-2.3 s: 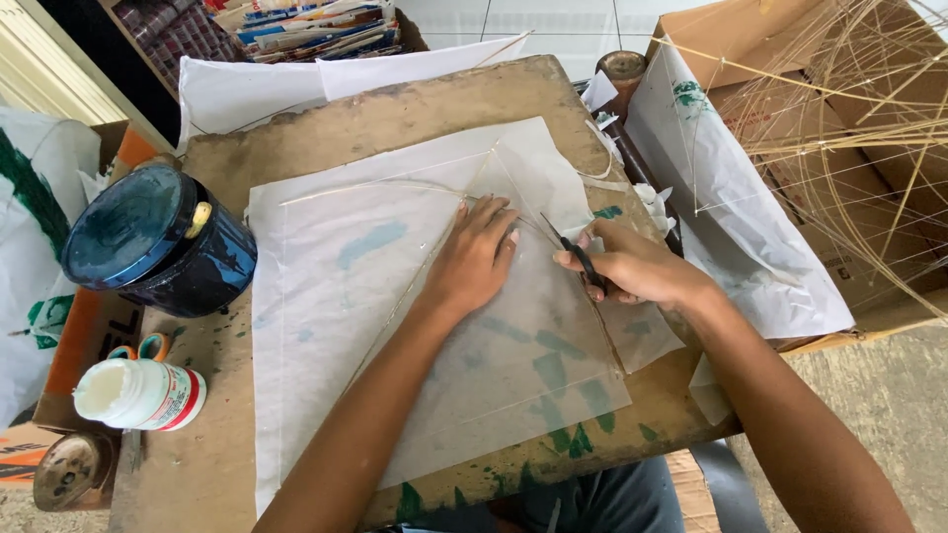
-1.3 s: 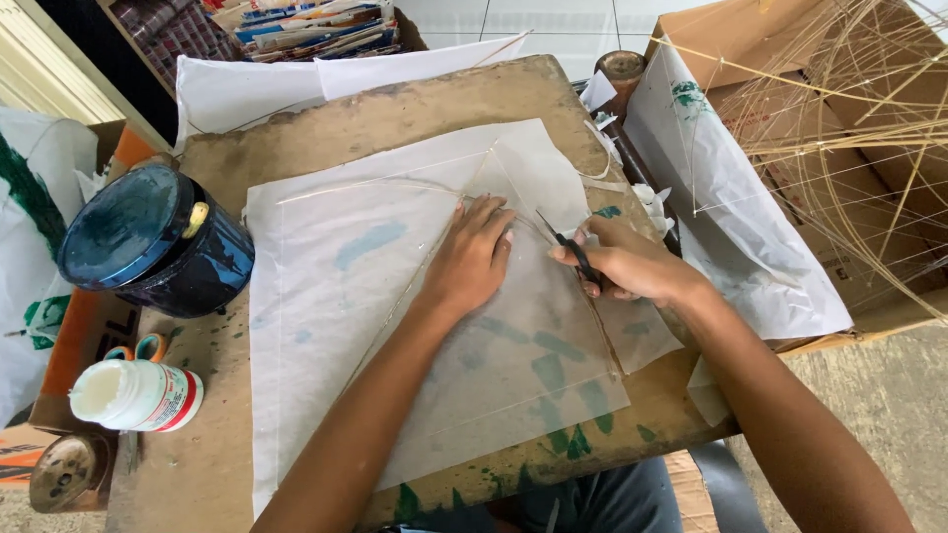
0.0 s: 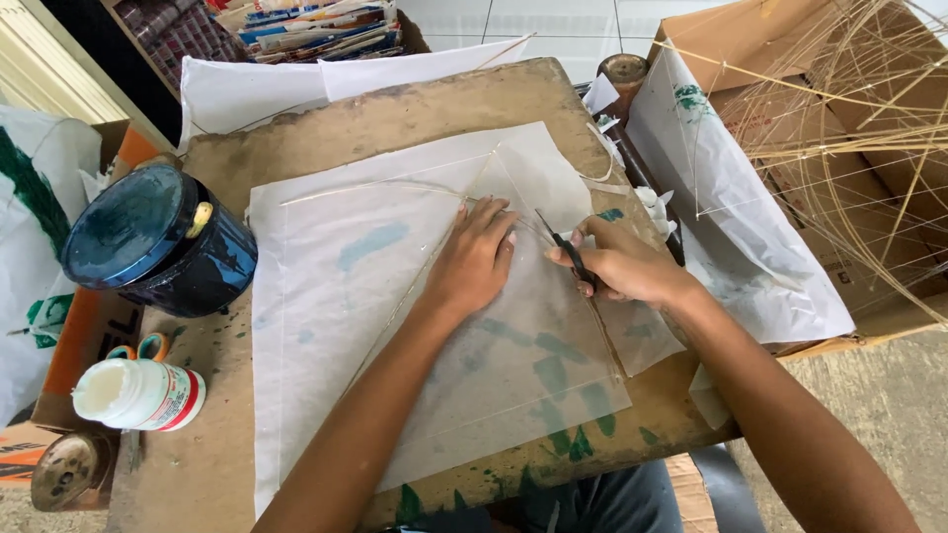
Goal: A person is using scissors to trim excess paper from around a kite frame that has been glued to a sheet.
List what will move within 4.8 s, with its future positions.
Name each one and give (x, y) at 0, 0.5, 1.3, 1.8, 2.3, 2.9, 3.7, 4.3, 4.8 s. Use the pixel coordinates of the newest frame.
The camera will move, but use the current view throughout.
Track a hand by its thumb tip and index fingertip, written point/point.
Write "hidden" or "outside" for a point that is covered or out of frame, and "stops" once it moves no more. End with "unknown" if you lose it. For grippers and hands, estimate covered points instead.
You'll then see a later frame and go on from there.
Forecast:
black-handled scissors: (567, 249) (566, 250) (562, 242) (563, 240) (562, 237) (561, 231) (556, 229) stops
left hand: (511, 236)/(518, 213) (511, 235)/(518, 213) (513, 236)/(517, 214) (493, 235)/(505, 210) (482, 234)/(498, 206) (480, 235)/(498, 208) (483, 236)/(498, 207) (485, 231)/(493, 203) (497, 198)/(502, 173)
right hand: (547, 252)/(568, 250) (546, 257)/(568, 248) (540, 246)/(561, 243) (541, 241)/(563, 244) (542, 243)/(565, 241) (540, 234)/(564, 235) (538, 236)/(558, 233) (536, 230)/(558, 228) (539, 224)/(557, 229)

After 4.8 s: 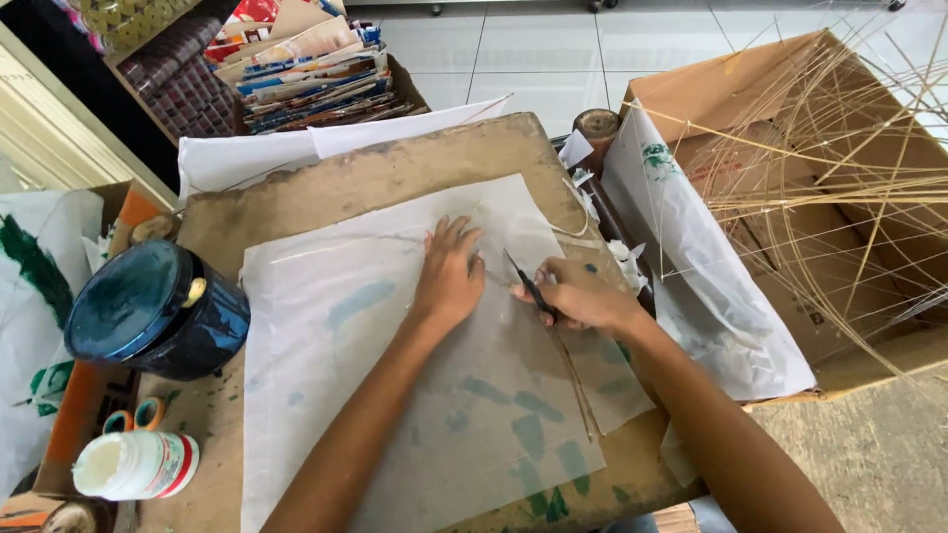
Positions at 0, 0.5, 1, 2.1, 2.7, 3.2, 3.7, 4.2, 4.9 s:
black-handled scissors: (530, 286) (528, 282) (523, 275) (514, 259) (515, 258) (511, 256) (503, 248) (502, 248) (497, 243)
right hand: (512, 289)/(532, 289) (506, 285)/(531, 286) (517, 267)/(524, 282) (502, 262)/(522, 266) (499, 265)/(522, 263) (491, 261)/(517, 258) (483, 252)/(510, 256) (480, 252)/(505, 255) (483, 241)/(498, 247)

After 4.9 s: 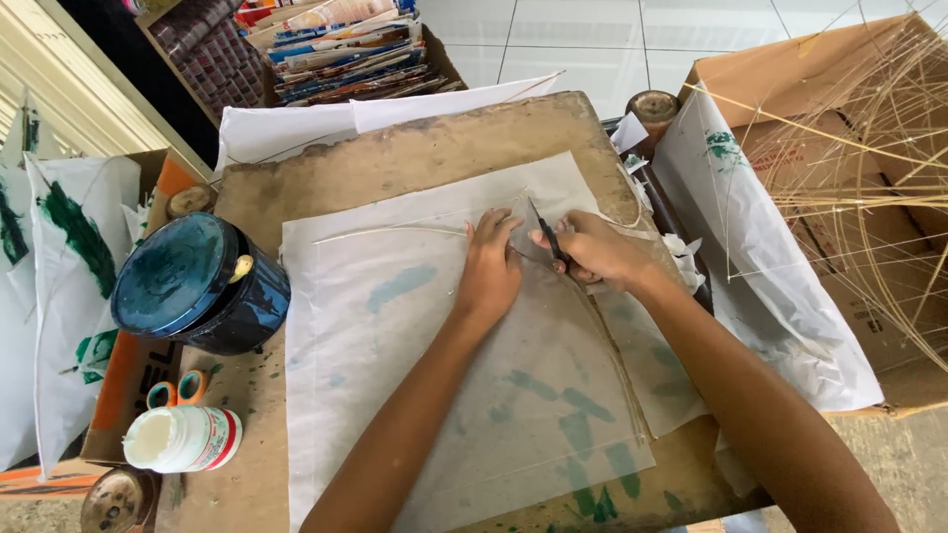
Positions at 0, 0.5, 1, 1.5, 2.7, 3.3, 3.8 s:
black-handled scissors: (550, 234) (546, 231) (544, 227) (544, 227) (542, 218) (541, 210) (537, 200)
left hand: (509, 250)/(522, 222) (508, 251)/(522, 222) (508, 251)/(522, 222) (494, 238)/(505, 211) (487, 244)/(497, 217) stops
right hand: (536, 231)/(550, 237) (524, 236)/(549, 237) (523, 229)/(547, 232) (528, 232)/(548, 234) (526, 218)/(547, 224) (523, 209)/(540, 214) (523, 196)/(540, 209)

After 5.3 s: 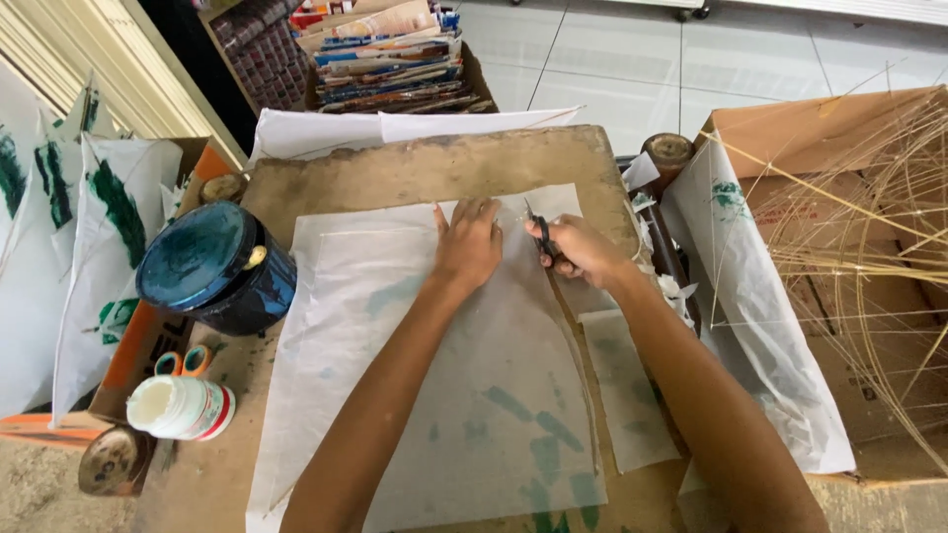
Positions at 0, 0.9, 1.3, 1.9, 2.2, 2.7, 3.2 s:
black-handled scissors: (539, 230) (537, 209) (535, 208) (544, 190) (554, 212) (578, 329) (608, 345)
left hand: (495, 228)/(500, 206) (497, 215)/(499, 197) (495, 216)/(498, 194) (494, 214)/(499, 189) (498, 229)/(502, 201) (498, 321)/(485, 285) (514, 344)/(495, 304)
right hand: (524, 224)/(541, 232) (522, 196)/(538, 225) (520, 199)/(540, 220) (529, 176)/(543, 205) (539, 211)/(554, 206) (576, 358)/(595, 285) (586, 363)/(622, 287)

